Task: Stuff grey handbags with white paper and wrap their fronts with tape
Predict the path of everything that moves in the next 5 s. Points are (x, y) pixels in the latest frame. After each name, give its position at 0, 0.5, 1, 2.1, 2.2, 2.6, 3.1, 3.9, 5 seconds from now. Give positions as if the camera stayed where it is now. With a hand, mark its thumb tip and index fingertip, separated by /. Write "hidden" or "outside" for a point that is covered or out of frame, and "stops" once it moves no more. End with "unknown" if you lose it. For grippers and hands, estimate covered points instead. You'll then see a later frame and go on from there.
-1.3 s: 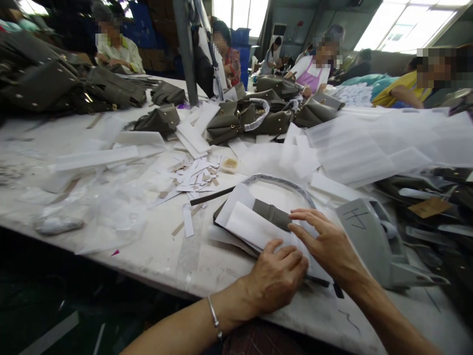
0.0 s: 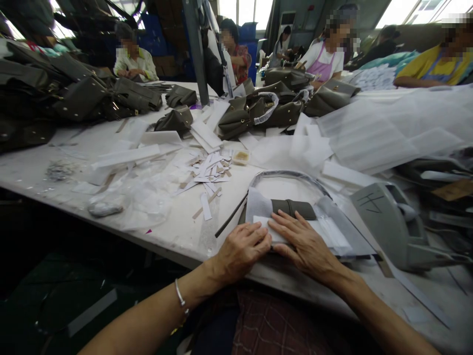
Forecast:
grey handbag with white padding: (294, 225) (295, 224) (296, 224) (290, 217) (286, 216) (280, 214) (280, 214) (284, 219) (286, 220)
left hand: (265, 248)/(271, 239) (262, 244)/(268, 240) (267, 243)/(271, 237) (261, 226)/(269, 216) (261, 228)/(268, 219) (257, 232)/(264, 225) (256, 228)/(265, 221) (248, 229)/(260, 224) (249, 229)/(262, 223)
right hand: (275, 244)/(267, 223) (287, 245)/(267, 225) (275, 244)/(268, 224) (276, 232)/(266, 227) (275, 233)/(265, 225) (304, 207)/(300, 202) (350, 180)/(356, 187) (349, 207)/(342, 210) (358, 224)/(348, 225)

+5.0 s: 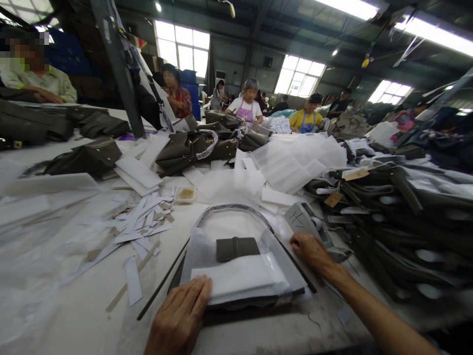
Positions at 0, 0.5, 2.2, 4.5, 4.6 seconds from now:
grey handbag with white padding: (238, 268) (237, 268) (240, 284) (224, 219) (219, 216)
translucent white wrapping strip: (282, 231) (280, 226) (192, 330) (152, 292) (158, 293)
left hand: (197, 301)/(213, 283) (196, 303)/(212, 284) (204, 305)/(213, 291) (171, 289)/(158, 258) (168, 286)/(155, 256)
right hand: (296, 243)/(291, 245) (288, 234)/(285, 235) (190, 284)/(198, 279) unknown

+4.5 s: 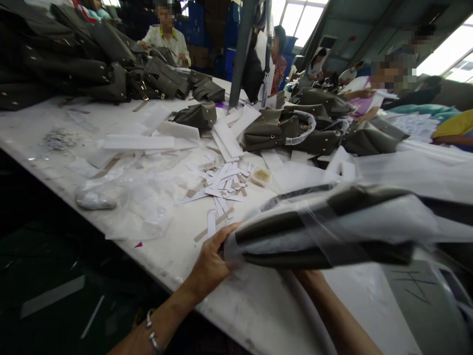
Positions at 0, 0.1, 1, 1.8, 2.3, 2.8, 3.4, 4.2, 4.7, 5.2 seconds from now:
grey handbag with white padding: (325, 229) (305, 217) (343, 309) (343, 315) (344, 320) (343, 319) (340, 318) (342, 320) (349, 325) (338, 309)
translucent white wrapping strip: (232, 250) (229, 250) (281, 297) (285, 331) outside outside outside outside (299, 318) (290, 276)
left hand: (245, 259)/(241, 225) (245, 255)/(238, 222) (277, 289)/(296, 280) (280, 293)/(300, 287) (275, 309)/(295, 299) (266, 308)/(301, 313) (292, 317)/(293, 315) (289, 315)/(295, 322) (297, 343)/(302, 319) (291, 292)/(287, 304)

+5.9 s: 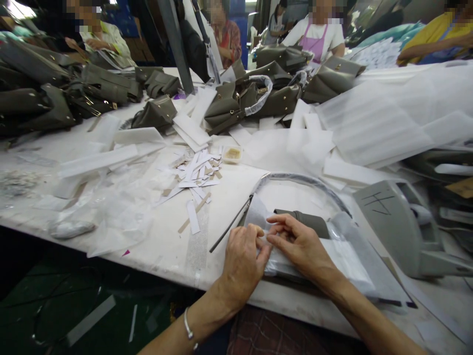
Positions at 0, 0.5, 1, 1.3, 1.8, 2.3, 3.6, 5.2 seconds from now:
translucent white wrapping strip: (266, 235) (267, 233) (267, 238) (272, 249) (262, 241) stops
left hand: (265, 242)/(263, 238) (259, 244)/(262, 221) (269, 242)/(266, 222) (271, 250)/(275, 241) (276, 275)/(281, 261) (272, 272)/(284, 263) (272, 273)/(283, 264) (270, 273)/(278, 268)
right hand: (269, 235)/(267, 222) (261, 240)/(265, 221) (272, 235)/(267, 230) (272, 235)/(266, 234) (277, 224)/(275, 220) unknown

